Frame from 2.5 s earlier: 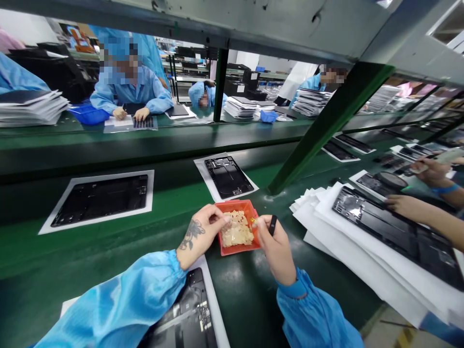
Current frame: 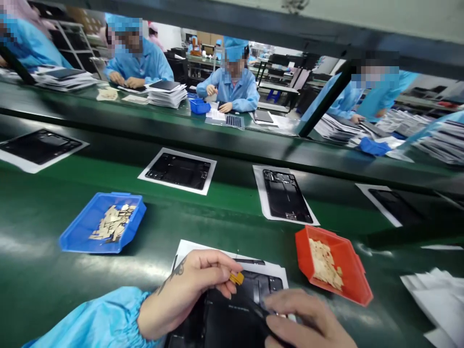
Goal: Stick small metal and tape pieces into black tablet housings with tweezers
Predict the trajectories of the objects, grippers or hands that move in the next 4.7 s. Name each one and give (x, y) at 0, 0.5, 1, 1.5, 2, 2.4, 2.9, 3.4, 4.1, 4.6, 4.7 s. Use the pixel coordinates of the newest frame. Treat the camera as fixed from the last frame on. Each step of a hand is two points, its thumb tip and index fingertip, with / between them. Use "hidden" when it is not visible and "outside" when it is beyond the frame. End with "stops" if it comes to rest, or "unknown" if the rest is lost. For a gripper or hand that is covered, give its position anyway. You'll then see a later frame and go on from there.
black tweezers: hidden hidden hidden (235, 243) (236, 245) (231, 249) (230, 254) (230, 254) (228, 254) (237, 257) (234, 257)
small flex piece with yellow tape: (236, 277) (232, 278) (222, 266) (215, 258) (213, 258) (205, 262) (206, 262) (206, 264) stops
left hand: (233, 271)/(242, 269) (229, 274)/(239, 270) (195, 258)/(203, 252) (209, 260)/(207, 267) (195, 281)/(209, 278) (200, 278)/(211, 274) (194, 284)/(205, 275) (193, 286)/(204, 276) (198, 277)/(205, 262) stops

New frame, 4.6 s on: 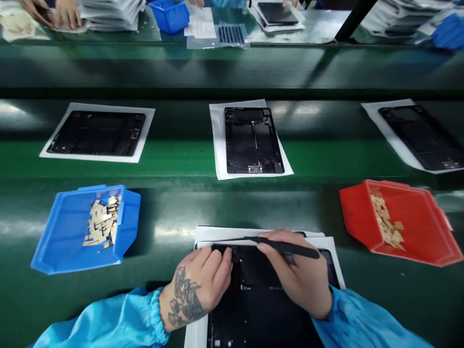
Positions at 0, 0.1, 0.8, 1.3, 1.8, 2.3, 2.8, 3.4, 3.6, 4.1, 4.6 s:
black tweezers: (279, 246) (275, 248) (274, 241) (271, 251) (276, 248) (264, 279) (280, 238) (251, 238) (252, 239) (366, 281) (306, 51)
black tablet housing on white sheet: (267, 300) (267, 300) (267, 300) (267, 300) (267, 300) (267, 300) (267, 300) (267, 300) (267, 300) (298, 315) (253, 137)
left hand: (229, 263)/(232, 248) (229, 264)/(232, 248) (227, 265)/(231, 250) (228, 268)/(233, 250) (224, 272)/(242, 246) (224, 273)/(235, 256) (221, 272)/(231, 247) (209, 266)/(226, 254) (196, 249)/(207, 242) (189, 250)/(201, 241) (151, 266)/(168, 248)
right hand: (259, 244)/(258, 243) (261, 246)/(261, 245) (257, 241)/(258, 242) (256, 247)/(256, 246) (262, 251)/(258, 242) (250, 268)/(244, 270) (280, 231)/(274, 236) (275, 244)/(272, 243) (278, 240)/(276, 246) (373, 277)/(333, 247) (292, 62)/(288, 69)

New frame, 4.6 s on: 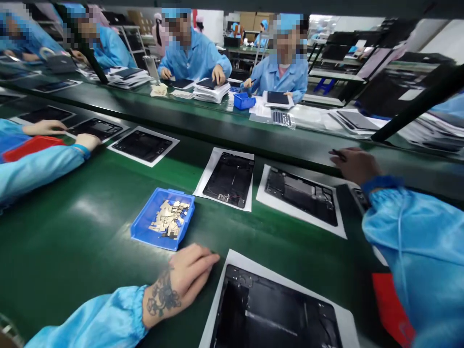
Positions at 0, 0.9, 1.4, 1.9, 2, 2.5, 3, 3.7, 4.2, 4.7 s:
black tweezers: (339, 155) hidden hidden outside outside outside outside outside outside outside
small flex piece with yellow tape: hidden hidden hidden (223, 252) (293, 313) outside outside outside outside outside
left hand: (203, 263)/(218, 254) (176, 210)/(170, 210) (169, 202)/(172, 198) (224, 242)/(230, 216) (293, 294)/(308, 270) outside outside outside outside outside

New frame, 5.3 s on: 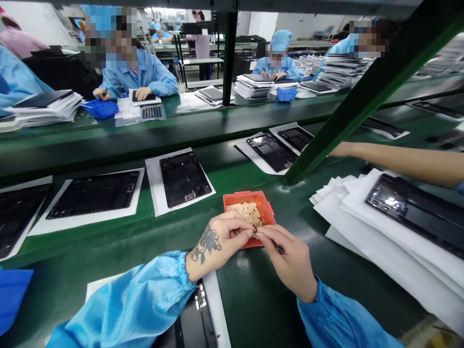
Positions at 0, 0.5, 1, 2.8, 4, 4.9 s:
black tweezers: (278, 248) (272, 237) hidden hidden (128, 254) (134, 259)
small flex piece with yellow tape: (255, 230) (228, 229) (136, 271) hidden (103, 287) (107, 287)
left hand: (253, 230)/(257, 231) (228, 230)/(229, 222) (129, 271)/(148, 258) unknown

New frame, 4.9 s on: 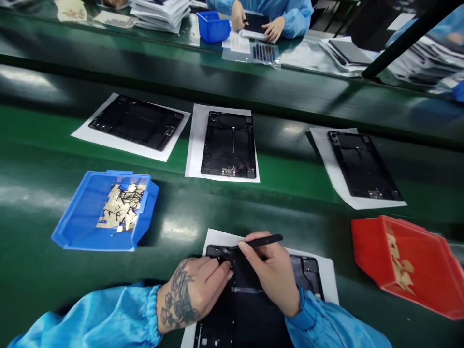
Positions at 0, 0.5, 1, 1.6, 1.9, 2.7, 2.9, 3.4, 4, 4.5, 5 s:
black tweezers: (260, 242) (259, 242) (258, 244) (279, 258) (265, 262) (267, 247) (268, 249) (271, 267) (256, 264) (292, 245) (281, 251)
left hand: (227, 274)/(232, 264) (227, 273)/(232, 262) (225, 267)/(226, 249) (224, 266)/(225, 249) (225, 266)/(225, 248) (232, 276)/(225, 250) (232, 276)/(229, 252) (233, 279)/(235, 250) (233, 283)/(236, 254) (222, 280)/(228, 253) (218, 267)/(226, 241)
right hand: (243, 242)/(244, 242) (242, 243)/(244, 243) (242, 244)/(243, 244) (255, 254)/(257, 251) (247, 259)/(249, 255) (251, 245)/(253, 244) (251, 248)/(252, 247) (253, 258)/(252, 257) (240, 262)/(237, 260) (286, 244)/(278, 237) (284, 253)/(282, 259)

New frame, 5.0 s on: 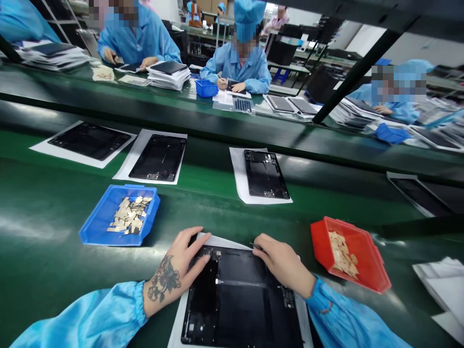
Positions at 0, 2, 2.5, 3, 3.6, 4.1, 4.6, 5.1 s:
black tweezers: (255, 246) hidden (355, 157) (286, 201) (273, 253) (329, 281) (416, 309) (409, 308)
black tablet housing on white sheet: (243, 298) (219, 209) (213, 161) (204, 160) stops
black tablet housing on white sheet: (265, 175) (280, 166) (313, 154) (278, 248) (253, 306) (263, 309) stops
small flex piece with beige backing: hidden hidden hidden hidden hidden (277, 245) (370, 283) (362, 282)
blue plastic parts bin: (120, 216) (120, 216) (120, 216) (120, 216) (120, 216) (120, 216) (120, 216) (129, 220)
left hand: (205, 255)/(211, 236) (225, 180)/(225, 183) (214, 142)/(214, 133) (129, 216)/(127, 218) (137, 207)/(132, 209) (280, 240)/(275, 236) (274, 242)/(280, 222) (175, 230)/(170, 206)
right hand: (257, 248)/(256, 253) (310, 146)/(304, 157) (351, 157)/(351, 147) (280, 201)/(283, 210) (274, 266)/(261, 262) (307, 270)/(296, 270) (381, 291)/(376, 296) (374, 293)/(367, 293)

